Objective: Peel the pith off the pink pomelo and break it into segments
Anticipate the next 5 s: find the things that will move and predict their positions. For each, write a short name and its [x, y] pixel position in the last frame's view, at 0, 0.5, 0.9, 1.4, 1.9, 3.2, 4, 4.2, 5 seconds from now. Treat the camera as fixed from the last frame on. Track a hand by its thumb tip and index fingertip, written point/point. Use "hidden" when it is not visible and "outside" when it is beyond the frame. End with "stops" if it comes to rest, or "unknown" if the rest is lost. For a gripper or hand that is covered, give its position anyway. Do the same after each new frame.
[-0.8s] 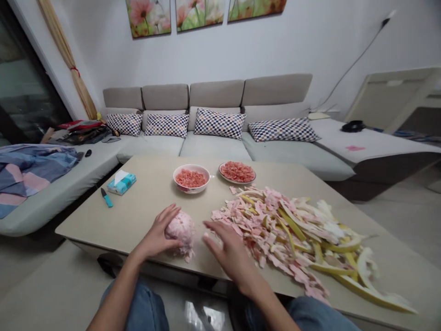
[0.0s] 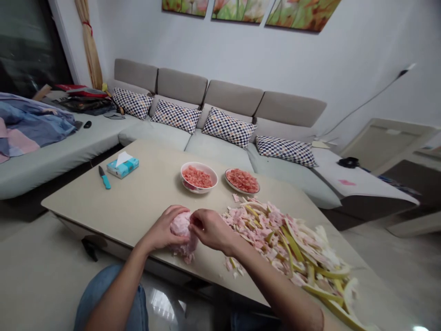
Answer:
peeled pink pomelo: [183, 228] [179, 221] [179, 220] [183, 216] [183, 217] [185, 218] stops
left hand: [186, 239]/[189, 212] [182, 226]/[178, 202] [180, 227]/[177, 199] [191, 227]/[182, 201] [189, 223]/[184, 200] [185, 230]/[182, 201] [187, 230]/[181, 202] [186, 230]/[180, 203] [181, 233]/[181, 203]
right hand: [193, 225]/[191, 228] [236, 226]/[240, 233] [231, 225]/[223, 217] [190, 211]/[189, 213] [190, 211]/[191, 212] [219, 203]/[211, 204] unknown

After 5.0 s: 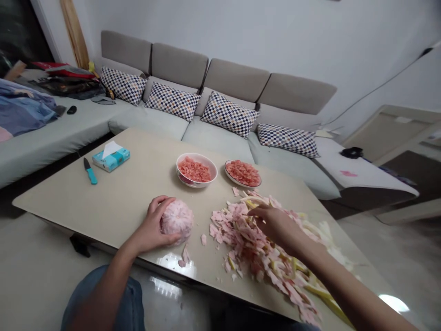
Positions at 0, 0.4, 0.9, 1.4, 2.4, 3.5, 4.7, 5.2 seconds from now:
left hand: [175, 235]/[175, 201] [175, 237]/[174, 201] [173, 235]/[175, 201] [172, 234]/[174, 201] [173, 233]/[172, 200] [180, 215]/[176, 198] stops
right hand: [258, 218]/[247, 219] [214, 225]/[207, 224] [193, 224]/[189, 223] [193, 221]/[189, 220] [227, 223]/[220, 219] [192, 222]/[189, 218] [194, 225]/[191, 220] [197, 223]/[193, 222]

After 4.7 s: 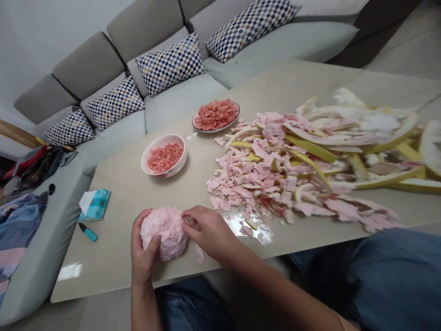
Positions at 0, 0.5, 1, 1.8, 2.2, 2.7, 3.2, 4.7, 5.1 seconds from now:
peeled pink pomelo: [163, 234] [164, 234] [165, 234] [163, 234] [162, 234] [161, 235] [160, 236] [159, 243] [161, 241]
right hand: [184, 224]/[180, 220] [190, 216]/[186, 219] [233, 198]/[226, 194] [175, 240]/[173, 239] [177, 234]/[177, 238] [177, 232]/[174, 231] [174, 227]/[174, 229] [171, 237]/[172, 239] [176, 234]/[168, 237]

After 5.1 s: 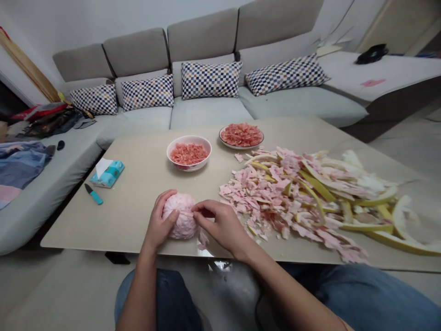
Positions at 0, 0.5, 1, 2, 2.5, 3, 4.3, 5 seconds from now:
right hand: [197, 214]/[190, 214] [195, 217]/[192, 219] [197, 201]/[196, 205] [193, 217]/[204, 222] [189, 221]/[203, 217] [191, 216]/[201, 218] [202, 207]/[199, 211] [198, 217]/[198, 217]

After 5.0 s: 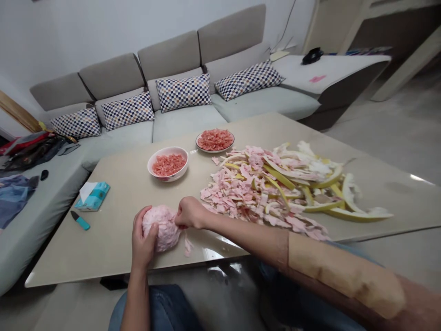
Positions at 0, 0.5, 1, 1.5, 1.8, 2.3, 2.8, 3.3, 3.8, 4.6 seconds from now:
right hand: [180, 225]/[179, 226] [180, 225]/[179, 226] [191, 216]/[185, 217] [215, 202]/[209, 202] [178, 237]/[173, 224] [176, 235]/[176, 234] [177, 231]/[173, 230] [175, 232]/[175, 233] [178, 230]/[176, 233] [175, 230]/[180, 237]

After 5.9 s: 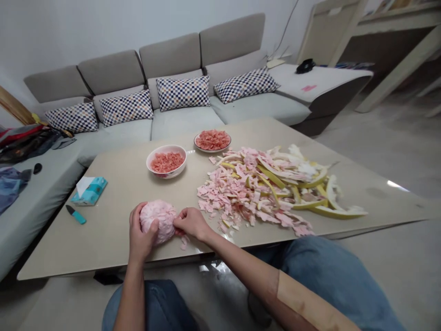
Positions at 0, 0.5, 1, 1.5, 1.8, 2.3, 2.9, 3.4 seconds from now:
peeled pink pomelo: [158, 222] [157, 221] [157, 222] [157, 222] [157, 222] [156, 222] [147, 220] [144, 220]
left hand: [156, 218]/[146, 204] [154, 218]/[144, 205] [153, 219]/[144, 204] [152, 219]/[144, 204] [153, 219]/[145, 205] [152, 219]/[143, 205] [134, 216]/[130, 205] [129, 215]/[126, 204]
right hand: [175, 224]/[176, 225] [177, 222]/[175, 223] [205, 206]/[199, 203] [177, 225]/[177, 232] [170, 223]/[174, 230] [173, 225]/[174, 229] [172, 221]/[172, 221] [163, 214]/[164, 220]

